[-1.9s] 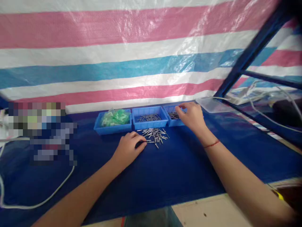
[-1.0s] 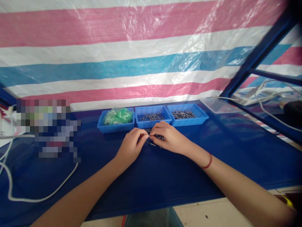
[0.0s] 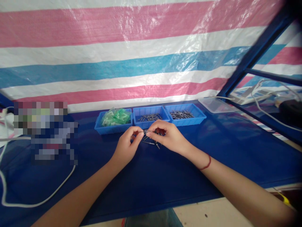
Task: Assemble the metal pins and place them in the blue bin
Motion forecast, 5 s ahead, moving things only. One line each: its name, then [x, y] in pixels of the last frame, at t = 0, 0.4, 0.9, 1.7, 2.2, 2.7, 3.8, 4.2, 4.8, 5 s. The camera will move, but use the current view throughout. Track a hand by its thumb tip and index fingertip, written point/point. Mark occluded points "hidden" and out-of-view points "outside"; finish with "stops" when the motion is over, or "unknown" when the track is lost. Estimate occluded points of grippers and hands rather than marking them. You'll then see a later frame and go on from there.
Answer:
silver metal pin: [145, 131] [161, 114] hidden hidden hidden hidden hidden hidden hidden hidden
silver metal pin: hidden hidden [149, 139] [146, 135] [146, 132] [163, 114] hidden hidden hidden hidden
left hand: [142, 134]/[142, 133] [148, 143]/[148, 139] [145, 138]/[146, 140] [144, 134]/[144, 135] [143, 134]/[144, 133] [146, 140]/[148, 135] [145, 140]/[144, 132] [147, 141]/[145, 132] [155, 150]/[151, 138] [153, 148]/[152, 138]
right hand: [148, 134]/[150, 135] [166, 113]/[164, 116] [161, 122]/[160, 124] [148, 138]/[148, 141] [149, 134]/[150, 135] [169, 113]/[167, 115] [161, 139]/[164, 137] [164, 137]/[164, 135] [164, 132]/[165, 135] [163, 134]/[165, 135]

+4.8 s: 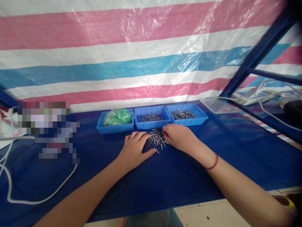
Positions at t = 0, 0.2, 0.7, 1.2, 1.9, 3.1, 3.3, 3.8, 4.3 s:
silver metal pin: hidden hidden [156, 128] [147, 134] [146, 133] [178, 112] hidden hidden hidden
left hand: [156, 150]/[152, 138] [154, 149]/[153, 138] [150, 139]/[150, 133] [145, 134]/[145, 134] [144, 134]/[145, 132] [156, 151]/[156, 151] [150, 140]/[151, 139] [146, 137]/[144, 131] [145, 134]/[144, 134]
right hand: [165, 133]/[166, 136] [164, 134]/[166, 135] [161, 132]/[163, 136] [148, 138]/[151, 142] [147, 138]/[147, 139] [179, 109]/[179, 110] [162, 123]/[163, 125] [150, 136]/[150, 138] [146, 140]/[144, 144]

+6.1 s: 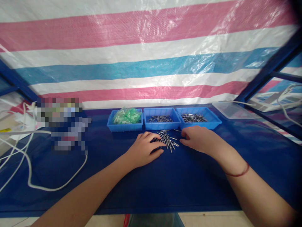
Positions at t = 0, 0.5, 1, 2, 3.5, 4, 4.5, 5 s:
silver metal pin: [177, 131] [177, 131] [176, 134] [163, 132] [191, 115] hidden hidden hidden
left hand: [163, 152]/[166, 147] [162, 151]/[166, 147] [162, 151]/[166, 147] [160, 136]/[159, 136] [161, 146]/[160, 142] [158, 145]/[156, 144] [154, 141]/[154, 139] [156, 135]/[154, 132]
right hand: [182, 139]/[184, 139] [181, 134]/[186, 134] [180, 135]/[181, 138] [166, 131]/[166, 128] [194, 112]/[196, 112] [164, 136]/[165, 140] [162, 140]/[159, 138] [162, 135]/[159, 138]

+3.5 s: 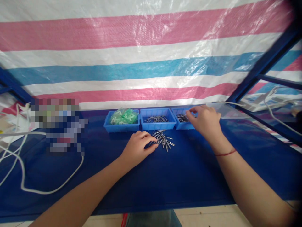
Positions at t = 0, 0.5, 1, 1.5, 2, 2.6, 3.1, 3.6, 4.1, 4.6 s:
silver metal pin: hidden hidden [153, 138] [154, 133] [153, 133] [154, 131] [194, 113] hidden hidden hidden
left hand: [157, 145]/[157, 142] [154, 145]/[152, 144] [150, 141]/[150, 139] [152, 135]/[150, 132] [151, 134]/[152, 134] [152, 136]/[153, 134] [156, 146]/[161, 143] [156, 142]/[157, 142] [154, 138]/[155, 135] [152, 131]/[151, 131]
right hand: [189, 112]/[191, 113] [160, 136]/[161, 140] [158, 139]/[155, 138] [157, 135]/[155, 138] [154, 138]/[153, 141] [160, 130]/[160, 131] [196, 112]/[199, 115] [174, 123]/[174, 126] [158, 137]/[157, 140] [154, 138]/[152, 141]

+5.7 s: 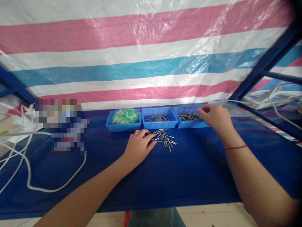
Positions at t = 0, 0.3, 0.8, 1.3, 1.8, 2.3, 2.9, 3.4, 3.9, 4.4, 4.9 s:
silver metal pin: hidden hidden [155, 134] [156, 132] [157, 130] [177, 110] hidden hidden hidden hidden hidden
silver metal pin: hidden hidden hidden [155, 147] [155, 147] [155, 147] [157, 150] [156, 134] [154, 133] [155, 129] [198, 110]
left hand: [156, 142]/[156, 136] [153, 139]/[153, 139] [152, 135]/[153, 136] [156, 137]/[155, 137] [154, 135]/[154, 135] [158, 144]/[159, 142] [156, 147]/[155, 149] [153, 136]/[155, 138] [152, 134]/[151, 129] [152, 134]/[151, 133] [151, 141]/[151, 139]
right hand: [196, 110]/[200, 114] [195, 108]/[197, 110] [161, 136]/[159, 135] [158, 129]/[161, 132] [159, 131]/[160, 133] [183, 113]/[181, 114] [184, 113]/[185, 114] [158, 138]/[156, 140] [156, 136]/[156, 142] [158, 133]/[158, 135] [200, 107]/[201, 111]

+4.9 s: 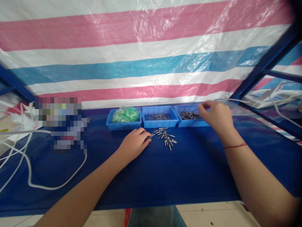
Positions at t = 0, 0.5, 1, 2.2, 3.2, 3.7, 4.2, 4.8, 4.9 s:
silver metal pin: hidden [155, 136] [160, 127] [158, 130] [187, 111] hidden hidden hidden hidden
left hand: [151, 140]/[151, 137] [154, 137]/[152, 138] [158, 128]/[161, 127] [157, 130]/[158, 130] [159, 141]/[159, 139] [154, 136]/[156, 134] [162, 138]/[164, 140] [158, 132]/[157, 134] [158, 133]/[158, 133]
right hand: [201, 106]/[201, 109] [162, 126]/[161, 127] [163, 130]/[161, 131] [159, 135]/[158, 137] [188, 110]/[189, 111] [164, 133]/[163, 134] [163, 131]/[163, 133] [164, 133]/[163, 135] [165, 132]/[163, 134]

